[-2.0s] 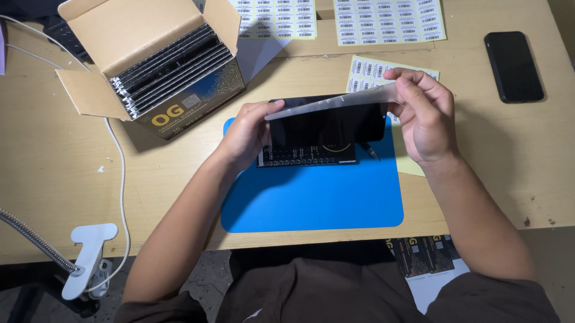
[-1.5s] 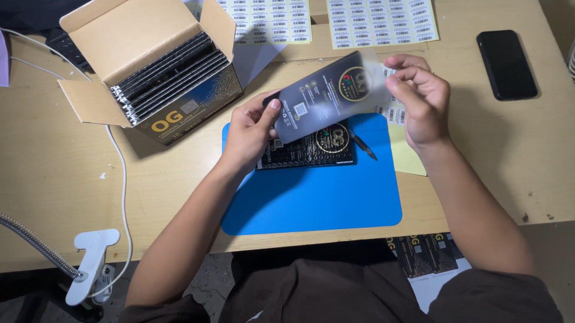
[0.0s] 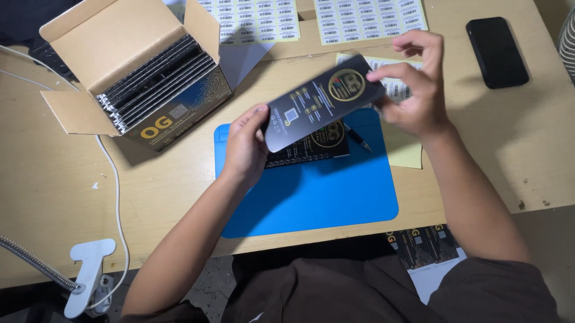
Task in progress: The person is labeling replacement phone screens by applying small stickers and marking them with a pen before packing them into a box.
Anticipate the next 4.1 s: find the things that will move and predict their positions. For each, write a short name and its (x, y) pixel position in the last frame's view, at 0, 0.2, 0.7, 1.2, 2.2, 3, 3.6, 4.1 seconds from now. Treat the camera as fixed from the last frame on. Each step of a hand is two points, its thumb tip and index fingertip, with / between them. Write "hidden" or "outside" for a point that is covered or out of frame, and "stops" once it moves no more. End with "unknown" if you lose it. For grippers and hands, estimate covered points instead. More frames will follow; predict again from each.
phone screen with orange flex cable: (321, 101) (342, 117) (328, 104) (310, 93) (310, 97) (309, 102) (299, 102) (291, 106)
left hand: (267, 108)/(276, 112) (295, 134)/(313, 128) (308, 149)/(313, 112) (301, 132)/(302, 104) (302, 135)/(303, 106) (306, 135)/(303, 104) (300, 141)/(293, 98) (301, 141)/(280, 94)
right hand: (366, 87)/(373, 76) (389, 87)/(392, 85) (371, 88)/(379, 87) (367, 98)/(360, 92) (373, 96)/(363, 89) (373, 101)/(373, 98) (370, 98)/(367, 79) (369, 83)/(367, 80)

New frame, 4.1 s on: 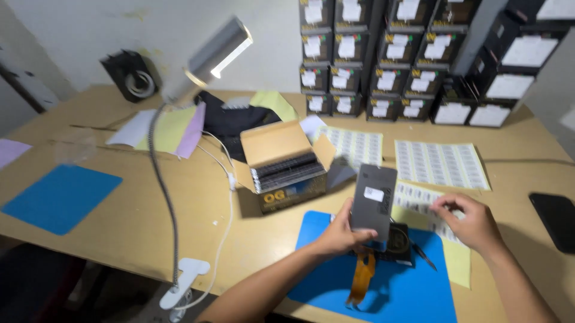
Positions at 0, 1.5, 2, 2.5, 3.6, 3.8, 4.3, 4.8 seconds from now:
phone screen with orange flex cable: (372, 206) (405, 226) (406, 228) (370, 217) (381, 240) stops
black and clear pen: (423, 257) (423, 257) (423, 257) (411, 228) (429, 234) stops
small barcode sticker: (435, 208) (408, 216) (412, 218) (368, 201) (374, 226) stops
left hand: (376, 232)/(365, 197) (396, 258)/(397, 228) (392, 257)/(396, 229) (381, 233)/(371, 217) (395, 248)/(390, 233) stops
right hand: (437, 211)/(435, 208) (414, 213)/(435, 195) (429, 221)/(424, 196) (433, 248)/(429, 241) (386, 215)/(398, 228) stops

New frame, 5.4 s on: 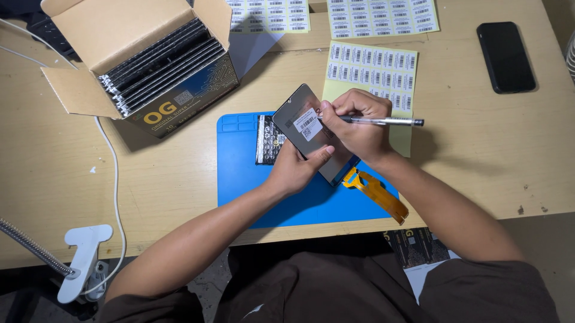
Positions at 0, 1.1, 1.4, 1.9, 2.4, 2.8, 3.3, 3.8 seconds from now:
phone screen with orange flex cable: (315, 135) (328, 127) (355, 99) (342, 96) (351, 99) (352, 96) (358, 87) (382, 71)
black and clear pen: (372, 120) (363, 136) stops
small barcode sticker: (305, 119) (333, 102) (368, 71) (359, 71) (372, 80) (370, 78) (377, 72) (410, 57)
left hand: (332, 143)/(327, 126) (323, 138)/(322, 105) (311, 175)/(332, 106) (320, 129)/(316, 105) (329, 144)/(323, 108) (327, 136)/(328, 112) (323, 140)/(319, 145) (309, 144)/(322, 141)
right hand: (322, 102)/(335, 118) (348, 112)/(347, 66) (381, 80)/(387, 40) (377, 82)/(381, 54) (360, 90)/(389, 52) (364, 92)/(392, 51) (384, 79)/(405, 41) (420, 55)/(444, 29)

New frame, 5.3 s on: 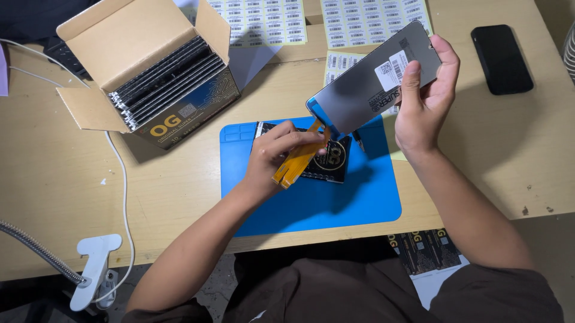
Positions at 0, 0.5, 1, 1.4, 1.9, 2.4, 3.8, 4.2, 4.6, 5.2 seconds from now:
phone screen with orange flex cable: (374, 80) (365, 86) (352, 96) (351, 98) (336, 120) (355, 101) (371, 78) (374, 80) (383, 76) hidden
black bubble sleeve: (313, 158) (313, 158) (313, 158) (313, 158) (313, 158) (321, 158) (294, 128) (292, 128) (294, 128) (290, 122)
small barcode sticker: (400, 66) (390, 70) (374, 80) (372, 81) (346, 100) (373, 83) (394, 71) (398, 72) (412, 67) hidden
left hand: (317, 153)/(321, 138) (323, 157)/(328, 145) (320, 153)/(318, 150) (322, 157)/(319, 138) (332, 167)/(312, 111) (296, 125)/(300, 111) (326, 146)/(289, 88) (328, 149)/(296, 91) (328, 149)/(297, 93) (322, 146)/(285, 84)
right hand: (414, 63)/(431, 42) (405, 69)/(418, 46) (399, 75)/(406, 53) (389, 77)/(401, 50) (357, 99)/(361, 71) (364, 92)/(392, 56) (379, 79)/(428, 48) (387, 76)/(435, 49) (403, 72)/(451, 48) (323, 131)/(324, 99)

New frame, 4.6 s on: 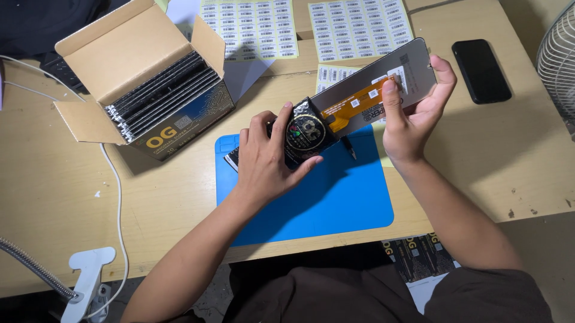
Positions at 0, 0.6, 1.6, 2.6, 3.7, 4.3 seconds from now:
black bubble sleeve: (287, 138) (284, 133) (162, 98) hidden hidden hidden
black and clear pen: (349, 147) (349, 147) (338, 128) hidden (324, 117) (324, 117)
black OG cardboard box: (160, 101) (160, 101) (160, 89) (289, 157) (304, 171) (296, 171)
left hand: (321, 158)/(289, 104) (315, 155)/(278, 97) (193, 89)/(176, 91) (283, 194)/(306, 169) (255, 248)/(205, 203) (266, 203)/(243, 192)
right hand: (389, 84)/(432, 62) (315, 140)/(316, 111) (342, 116)/(340, 99) (365, 146)/(351, 105) (332, 161)/(333, 158) (337, 196)/(337, 190)

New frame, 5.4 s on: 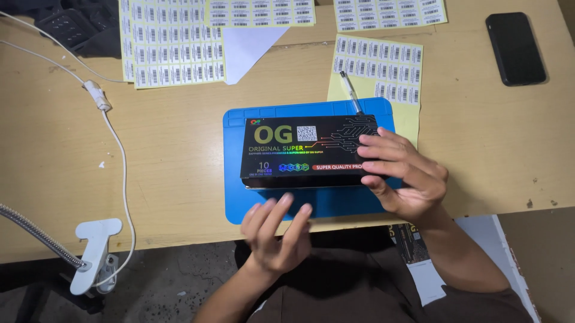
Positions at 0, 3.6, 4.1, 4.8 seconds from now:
left hand: (307, 223)/(309, 209) (350, 214)/(327, 221) (312, 139)/(307, 125) (312, 135)/(306, 135)
right hand: (362, 179)/(362, 167) (559, 209)/(552, 214) (368, 141)/(358, 134) (388, 106)/(406, 117)

